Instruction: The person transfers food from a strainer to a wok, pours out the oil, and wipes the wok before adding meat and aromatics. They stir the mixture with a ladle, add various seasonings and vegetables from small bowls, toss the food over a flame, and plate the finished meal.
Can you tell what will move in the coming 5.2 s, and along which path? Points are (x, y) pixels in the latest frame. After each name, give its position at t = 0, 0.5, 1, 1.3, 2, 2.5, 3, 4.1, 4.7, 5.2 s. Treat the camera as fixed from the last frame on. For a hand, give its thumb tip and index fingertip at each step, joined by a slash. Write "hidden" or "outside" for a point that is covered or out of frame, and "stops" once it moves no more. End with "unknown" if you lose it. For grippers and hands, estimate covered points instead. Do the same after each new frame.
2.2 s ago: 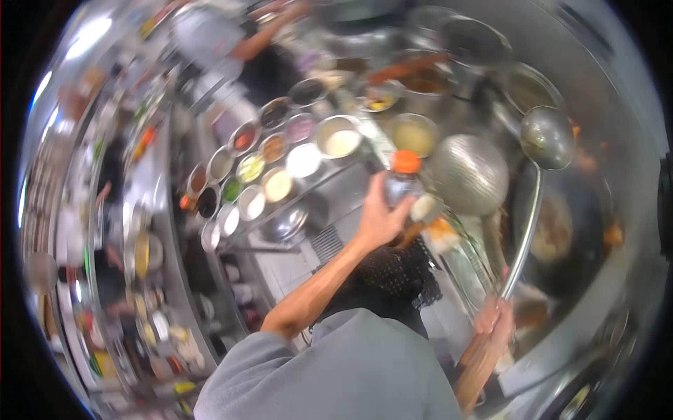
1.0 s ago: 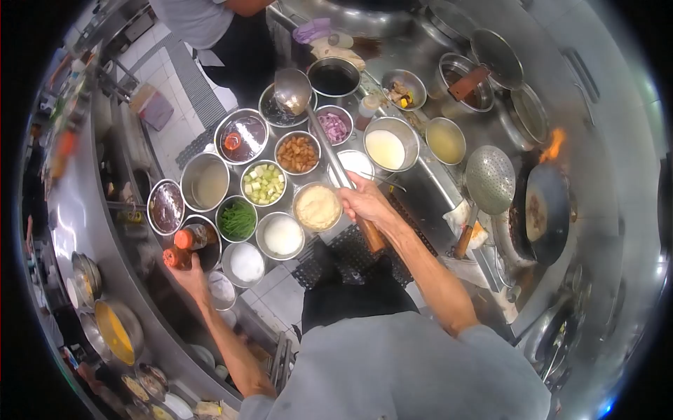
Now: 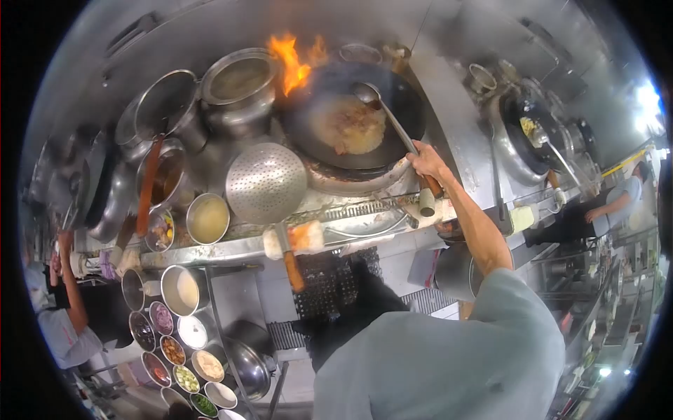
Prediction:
long steel ladle: (397, 129) (397, 139) (422, 144) (399, 118) (347, 242) (408, 149) (384, 123) outside outside (248, 409)
orange-capped dark soy sauce bottle: (233, 372) (279, 236) (290, 212) (307, 193) outside hidden hidden hidden outside outside
black wok: (353, 118) (353, 118) (353, 118) (353, 118) (353, 118) (353, 118) (357, 116) (289, 176) stops
small steel seasoning spoon: hidden hidden hidden hidden hidden hidden hidden (185, 346) (172, 340) (168, 328)
left hand: (157, 418)/(137, 408) (324, 166)/(304, 157) (341, 158)/(330, 162) (326, 174)/(301, 171) outside (212, 375)/(199, 372) (401, 161)/(388, 169) outside outside outside/(267, 417)
right hand: (404, 148)/(404, 138) (439, 169)/(430, 154) (469, 177)/(460, 161) (427, 153)/(419, 139) (355, 268)/(345, 238) (407, 170)/(412, 155) (410, 148)/(407, 135) (182, 347)/(177, 339) (161, 334)/(165, 328) (154, 311)/(161, 313)

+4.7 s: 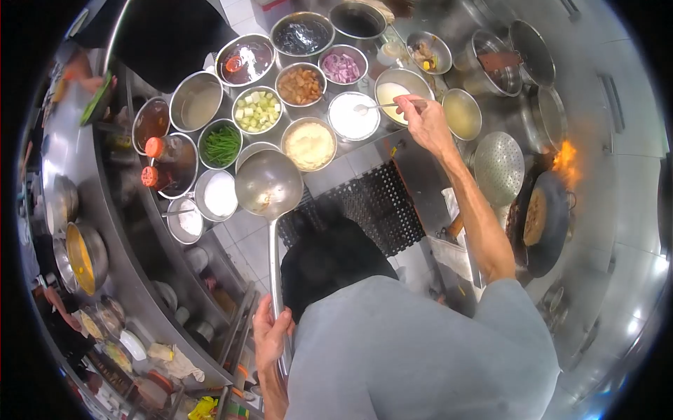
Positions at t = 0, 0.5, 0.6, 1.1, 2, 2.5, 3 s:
long steel ladle: (274, 255) (298, 233) (306, 217) (261, 245) (285, 257) (268, 306) (273, 300)
small steel seasoning spoon: (383, 106) (394, 99) (392, 97) (344, 137) (325, 148) (259, 163) (267, 168)
left hand: (290, 308)/(281, 288) (306, 282)/(298, 262) (311, 268)/(304, 248) (287, 294)/(276, 273) (304, 302)/(292, 284) (299, 340)/(284, 324) (305, 335)/(289, 321)
right hand: (399, 94)/(395, 95) (427, 85)/(415, 90) (433, 96)/(422, 97) (378, 138)/(371, 135) (372, 133)/(362, 133) (263, 164)/(259, 162) (271, 151)/(271, 152)

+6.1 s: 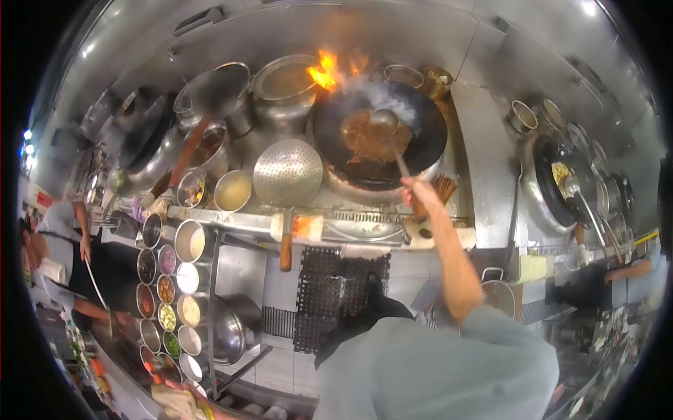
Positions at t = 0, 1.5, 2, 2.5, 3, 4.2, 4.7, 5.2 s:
long steel ladle: (401, 160) (425, 145) (384, 161) (406, 135) (407, 145) (422, 142) (407, 131) (407, 137)
black wok: (380, 134) (377, 118) (381, 127) (382, 122) (380, 128) stops
beige and yellow cloth: (179, 402) (367, 179) (363, 184) (367, 180) (368, 182) (367, 180) (362, 178) (282, 229)
left hand: (161, 401)/(148, 375) (374, 156)/(379, 165) (372, 163)/(373, 165) (377, 160)/(378, 161) (376, 163)/(378, 164) (372, 163)/(375, 167) (371, 160)/(373, 165) (284, 212)/(296, 215)
right hand: (400, 171)/(396, 173) (450, 188)/(453, 171) (404, 181)/(389, 179) (416, 161)/(418, 152) (421, 183)/(421, 173) (432, 185)/(434, 170) (419, 157)/(423, 145) (425, 174)/(426, 159)

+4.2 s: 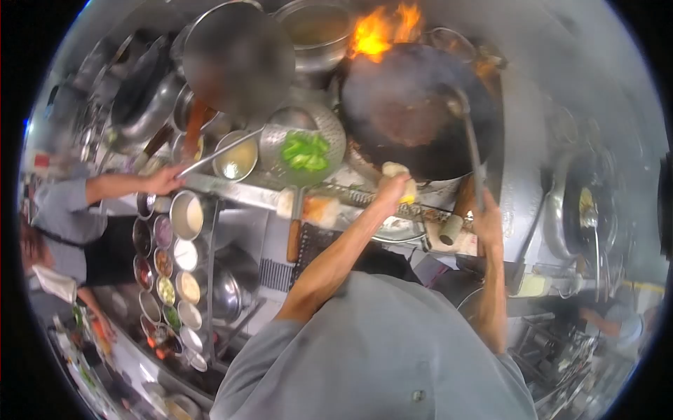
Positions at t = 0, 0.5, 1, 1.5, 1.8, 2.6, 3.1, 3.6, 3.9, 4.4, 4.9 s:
long steel ladle: (472, 147) (458, 128) (457, 137) (463, 155) (462, 151) (450, 142) (456, 144) (459, 167) (445, 162) (477, 211) (502, 198)
black wok: (419, 113) (422, 112) (422, 113) (422, 113) (422, 113) (422, 113) (422, 113) (422, 111) (424, 112) (420, 142) (424, 124)
perforated steel strainer with wooden handle: (303, 147) (303, 147) (304, 144) (301, 100) (364, 70) (285, 132) (296, 147) stops
beige and yellow cloth: (401, 182) (397, 178) (293, 234) (283, 216) (327, 191) (289, 234) (326, 213) (398, 180) (399, 182) (394, 223) (404, 204)
left hand: (414, 167)/(415, 169) (412, 162)/(411, 165) (297, 209)/(311, 210) (300, 205)/(298, 194) (349, 177)/(335, 155) (297, 212)/(299, 207) (327, 192)/(341, 194) (413, 155)/(412, 162) (421, 164)/(416, 166) (407, 197)/(408, 198) (419, 184)/(418, 182)
right hand: (471, 203)/(477, 183) (465, 166)/(471, 148) (467, 188)/(472, 168) (466, 203)/(473, 185) (467, 212)/(476, 190) (460, 179)/(468, 163) (467, 189)/(473, 171) (480, 211)/(483, 194) (468, 200)/(467, 179) (518, 265)/(517, 241) (526, 262)/(532, 240)

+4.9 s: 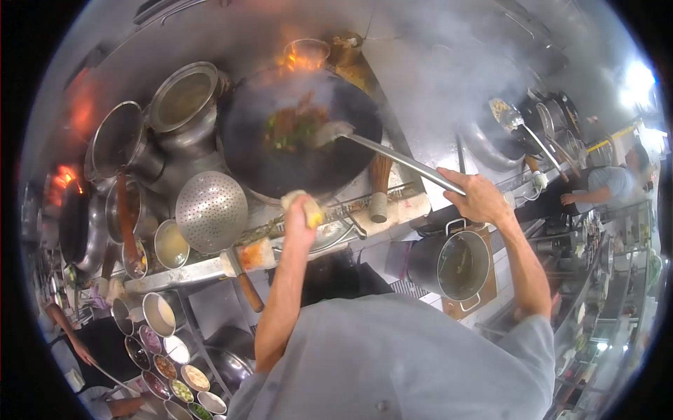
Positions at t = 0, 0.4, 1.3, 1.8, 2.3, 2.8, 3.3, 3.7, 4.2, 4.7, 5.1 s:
long steel ladle: (389, 153) (365, 132) (355, 133) (389, 163) (485, 289) (474, 304) (479, 307) (452, 249) (345, 168) (339, 139) (347, 151)
beige and yellow cloth: (305, 209) (301, 203) (296, 196) (283, 251) (371, 333) (392, 341) (382, 334) (331, 323) (293, 289) (296, 194) (298, 197)
left hand: (307, 186)/(307, 185) (304, 170)/(305, 169) (303, 169)/(302, 167) (287, 229)/(290, 221) (380, 325)/(372, 304) (402, 332)/(395, 316) (389, 322)/(387, 313) (333, 309)/(337, 304) (279, 271)/(295, 265) (297, 163)/(302, 171) (307, 169)/(307, 170)
right hand: (449, 192)/(443, 170) (380, 167)/(384, 146) (385, 175)/(383, 154) (398, 219)/(400, 202) (469, 334)/(467, 321) (466, 318)/(466, 313) (470, 328)/(468, 322) (447, 312)/(446, 290) (378, 199)/(379, 183) (366, 164)/(366, 152) (379, 184)/(380, 172)

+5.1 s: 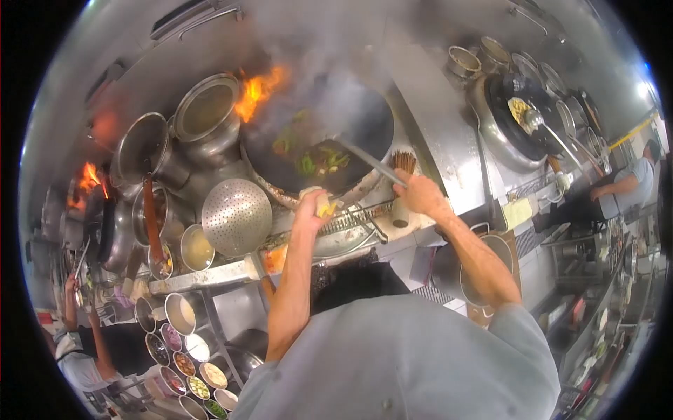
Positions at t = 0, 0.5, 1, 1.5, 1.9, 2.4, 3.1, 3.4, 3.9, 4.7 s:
long steel ladle: (366, 157) (381, 178) (392, 167) (364, 136) (346, 169) (338, 163) (358, 161) (379, 161) (344, 157) (368, 156)
black wok: (318, 136) (324, 147) (321, 142) (315, 134) (314, 136) (314, 136) (314, 136) (314, 136) (314, 135) (325, 155)
beige and yellow cloth: (319, 203) (325, 226) (321, 212) (315, 201) (306, 224) (265, 309) (297, 285) (310, 253) (312, 199) (338, 250)
left hand: (327, 175)/(327, 177) (329, 207)/(330, 208) (326, 192)/(326, 191) (321, 179)/(322, 178) (305, 198)/(314, 204) (259, 296)/(268, 290) (289, 270)/(301, 266) (292, 231)/(312, 229) (316, 171)/(319, 175) (343, 226)/(339, 221)
right hand: (398, 189)/(399, 177) (428, 197)/(420, 185) (440, 208)/(440, 190) (384, 164)/(389, 151) (387, 194)/(387, 182) (373, 189)/(374, 177) (393, 182)/(391, 167) (418, 187)/(417, 171) (379, 172)/(378, 158) (404, 181)/(405, 167)

